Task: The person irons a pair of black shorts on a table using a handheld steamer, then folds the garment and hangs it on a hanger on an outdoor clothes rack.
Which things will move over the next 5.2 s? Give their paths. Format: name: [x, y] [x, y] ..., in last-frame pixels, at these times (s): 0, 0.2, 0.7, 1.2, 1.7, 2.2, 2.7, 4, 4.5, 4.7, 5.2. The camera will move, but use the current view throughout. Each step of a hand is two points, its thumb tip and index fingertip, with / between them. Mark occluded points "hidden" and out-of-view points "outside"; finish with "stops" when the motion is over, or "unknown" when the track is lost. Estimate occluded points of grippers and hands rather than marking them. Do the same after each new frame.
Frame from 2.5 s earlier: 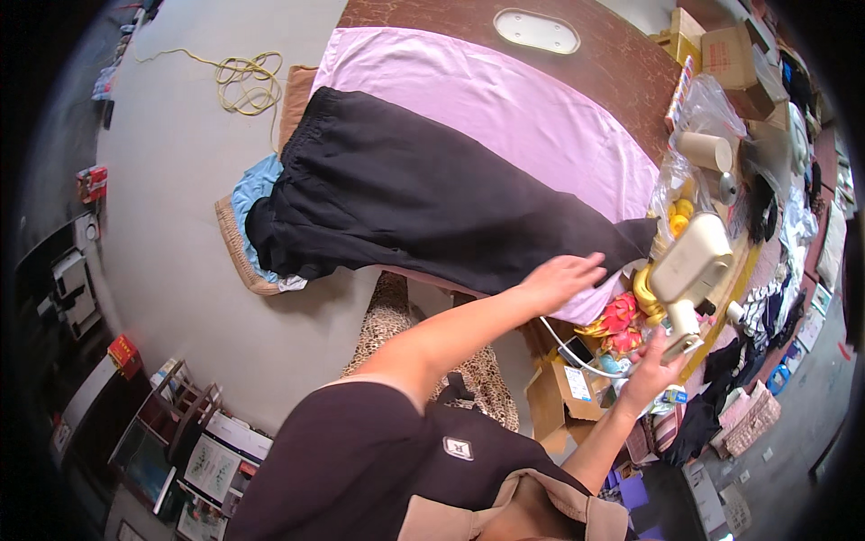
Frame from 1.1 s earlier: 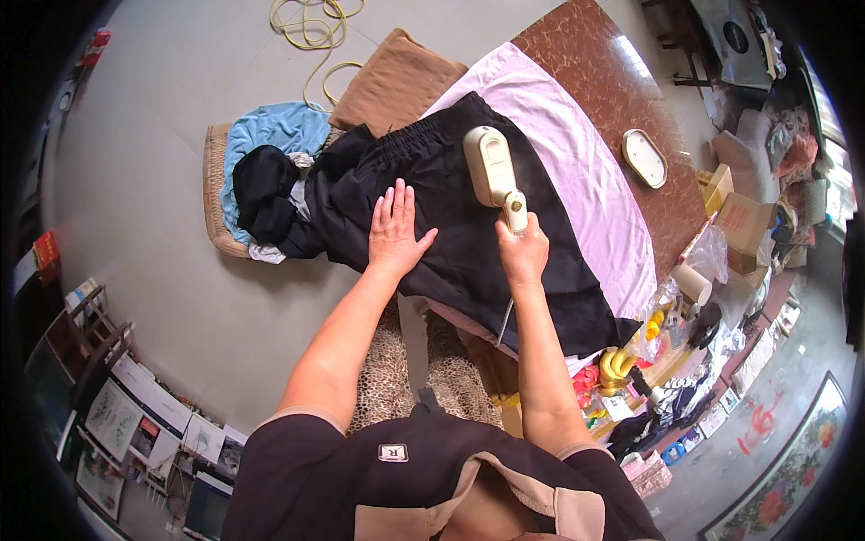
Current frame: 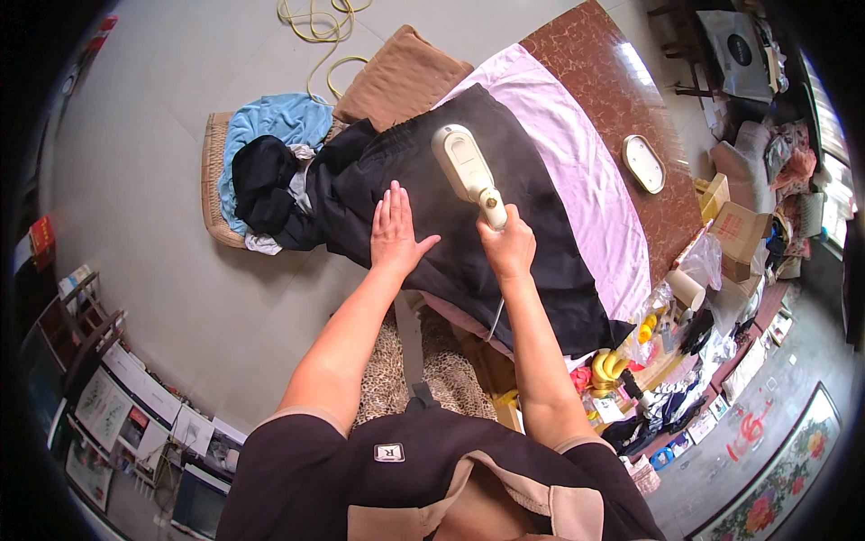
cream handheld steamer: [466, 169] [456, 189] [454, 205] [500, 197] [535, 187] [569, 198] [528, 180] [541, 244] [518, 248] [505, 213] [521, 276]
right hand: [483, 220]/[501, 220] [472, 244]/[491, 241] [478, 252]/[496, 245] [505, 251]/[523, 252] [534, 240]/[548, 243] [562, 240]/[569, 251] [527, 233]/[543, 235] [540, 291]/[549, 295] [519, 297]/[534, 293] [507, 271]/[523, 268] [522, 325]/[537, 320]

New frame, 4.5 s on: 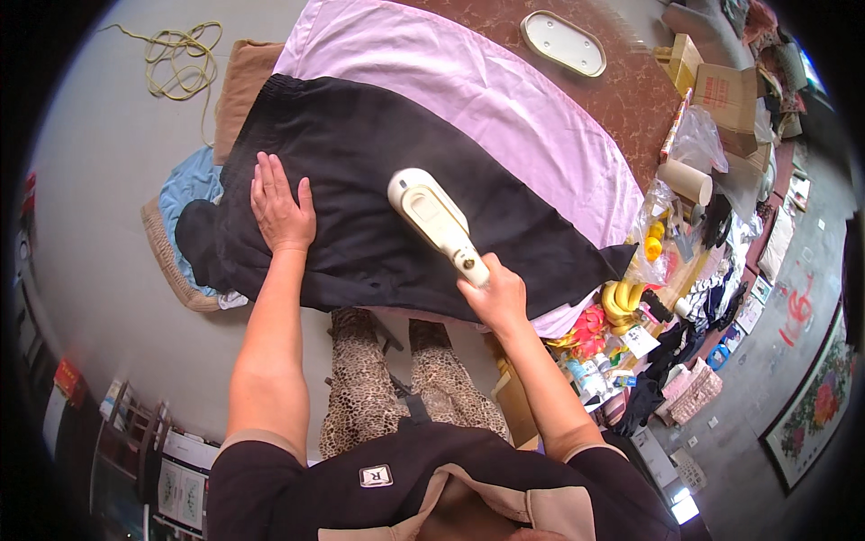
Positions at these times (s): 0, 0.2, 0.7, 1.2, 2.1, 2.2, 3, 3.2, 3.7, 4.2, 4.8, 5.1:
cream handheld steamer: [432, 216] [391, 185] [455, 245] [463, 210] [459, 256] [467, 262] [400, 247] [397, 248] [360, 193] [427, 206] [426, 151] [451, 182]
right hand: [456, 274]/[473, 263] [424, 253]/[444, 241] [477, 302]/[494, 290] [482, 268]/[499, 266] [479, 312]/[495, 305] [483, 319]/[498, 309] [439, 312]/[455, 297] [435, 307]/[451, 295] [409, 259]/[425, 246] [459, 272]/[474, 258] [450, 220]/[473, 214] [477, 239]/[496, 236]

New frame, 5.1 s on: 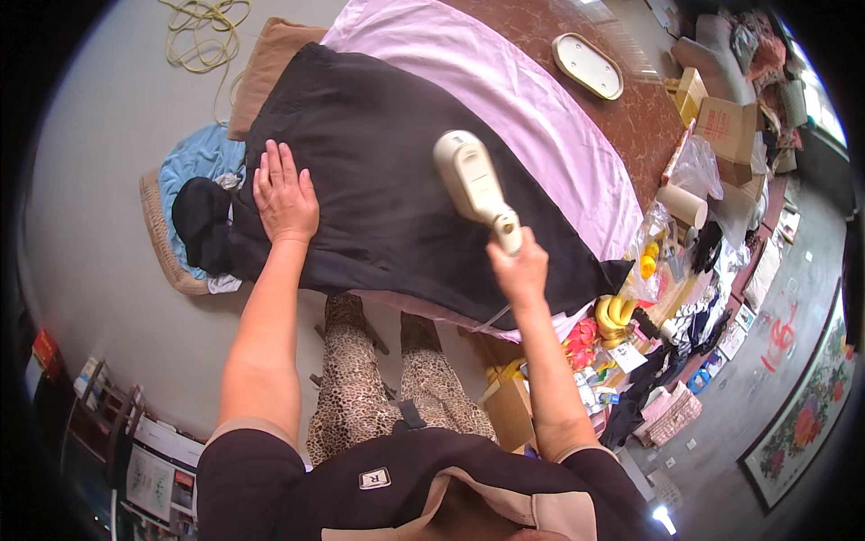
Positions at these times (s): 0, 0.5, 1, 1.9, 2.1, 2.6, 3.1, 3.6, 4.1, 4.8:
cream handheld steamer: [473, 183] [455, 211] [464, 237] [457, 222] [411, 257] [434, 278] [461, 234] [444, 255] [430, 253] [482, 199]
right hand: [493, 240]/[510, 239] [471, 266]/[490, 266] [473, 288]/[489, 291] [471, 277]/[488, 278] [441, 312]/[457, 303] [457, 332]/[474, 321] [478, 293]/[495, 290] [462, 309]/[481, 304] [448, 306]/[467, 302] [492, 260]/[509, 260]

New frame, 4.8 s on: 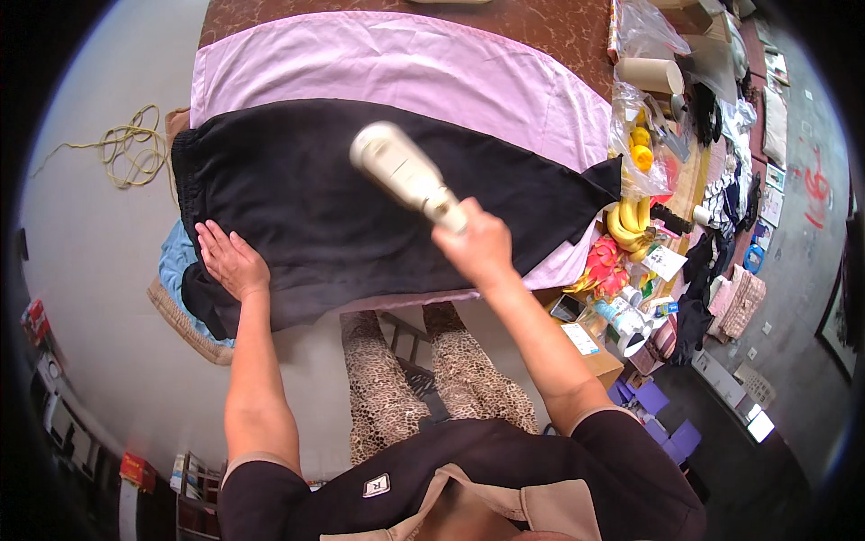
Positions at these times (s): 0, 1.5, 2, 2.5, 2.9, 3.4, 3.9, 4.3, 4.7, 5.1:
cream handheld steamer: [403, 170] [436, 239] [344, 148] [304, 132] [262, 196] [262, 217] [277, 226] [317, 233] [284, 149] [410, 187]
black shorts: [358, 206] [358, 206] [330, 191] [326, 192] [329, 198] [320, 195] [314, 195] [299, 201] [290, 214] [290, 214]
left hand: [233, 233]/[208, 218] [312, 296]/[301, 277] [334, 306]/[326, 289] [337, 312]/[329, 275] [334, 312]/[329, 277] [337, 312]/[331, 277] [337, 313]/[331, 278] [341, 313]/[327, 279] [344, 268]/[309, 233] [343, 279]/[312, 247]
right hand: [442, 226]/[462, 217] [475, 294]/[489, 283] [375, 203]/[401, 192] [344, 179]/[365, 167] [311, 227]/[327, 205] [310, 243]/[325, 225] [323, 255]/[333, 233] [368, 266]/[379, 247] [333, 184]/[353, 166] [445, 235]/[462, 226]

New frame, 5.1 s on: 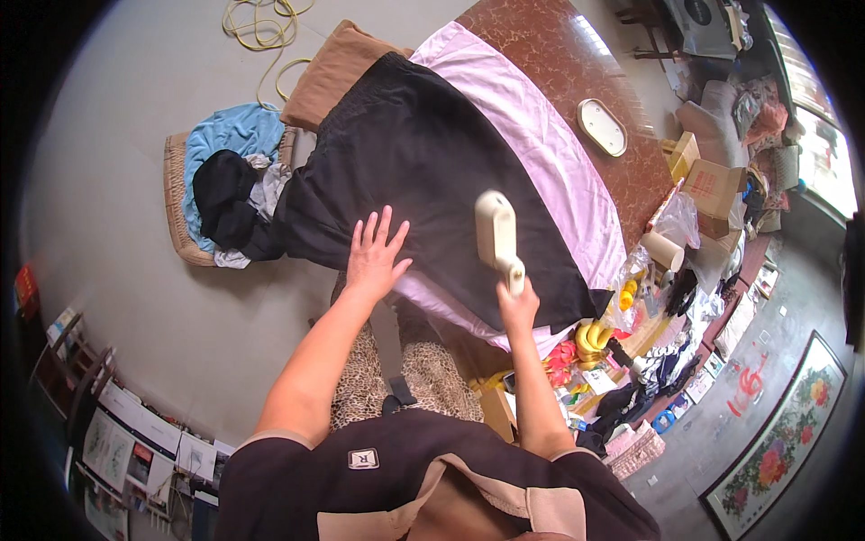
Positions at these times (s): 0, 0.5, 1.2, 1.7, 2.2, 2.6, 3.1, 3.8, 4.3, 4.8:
cream handheld steamer: [497, 234] [442, 212] [402, 205] [375, 175] [377, 195] [402, 233] [455, 289] [525, 328] [563, 335] [583, 374]
black shorts: [426, 189] [426, 189] [418, 206] [412, 201] [408, 201] [409, 204] [403, 205] [427, 210] [502, 321] outside
left hand: [409, 262]/[409, 223] [380, 293]/[399, 263] [375, 300]/[393, 268] [377, 298]/[386, 264] [380, 297]/[388, 266] [378, 299]/[387, 268] [355, 269]/[353, 244] [369, 136]/[353, 112] [349, 337]/[338, 277] outside
right hand: [501, 279]/[512, 280] [466, 265]/[479, 260] [428, 259]/[442, 251] [406, 227]/[423, 221] [404, 249]/[422, 242] [423, 281]/[442, 277] [477, 334]/[491, 328] [512, 373]/[510, 378] [544, 379]/[541, 382] [592, 411]/[563, 402]

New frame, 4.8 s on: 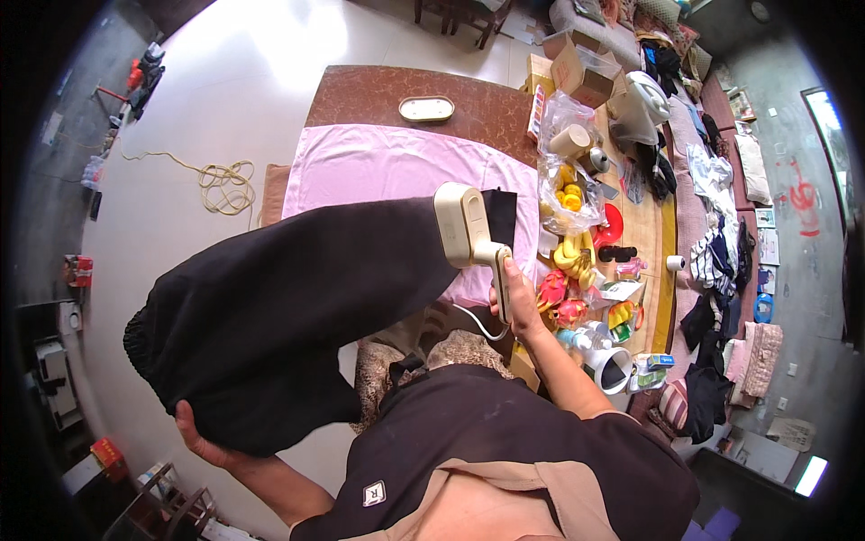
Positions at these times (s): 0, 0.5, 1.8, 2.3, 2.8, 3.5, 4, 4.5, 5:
cream handheld steamer: [466, 233] [441, 247] [437, 104] [436, 103] [430, 106] [433, 103] [432, 98] stops
black shorts: [291, 311] [205, 473] [166, 392] [207, 255] [229, 231] [236, 238] [236, 239] [235, 243] [225, 267]
left hand: [174, 404]/[183, 365] outside [130, 507]/[126, 504] [112, 403]/[114, 417] [122, 363]/[120, 399] [127, 361]/[125, 424] [134, 367]/[130, 413] [139, 377]/[135, 410] [132, 422]/[130, 454]
right hand: [511, 259]/[493, 276] [493, 272]/[470, 293] [462, 107]/[447, 128] [437, 105]/[435, 117] [418, 102]/[413, 115] [417, 91]/[411, 100] [422, 89]/[410, 94] [415, 87]/[409, 98] [397, 103]/[401, 117]

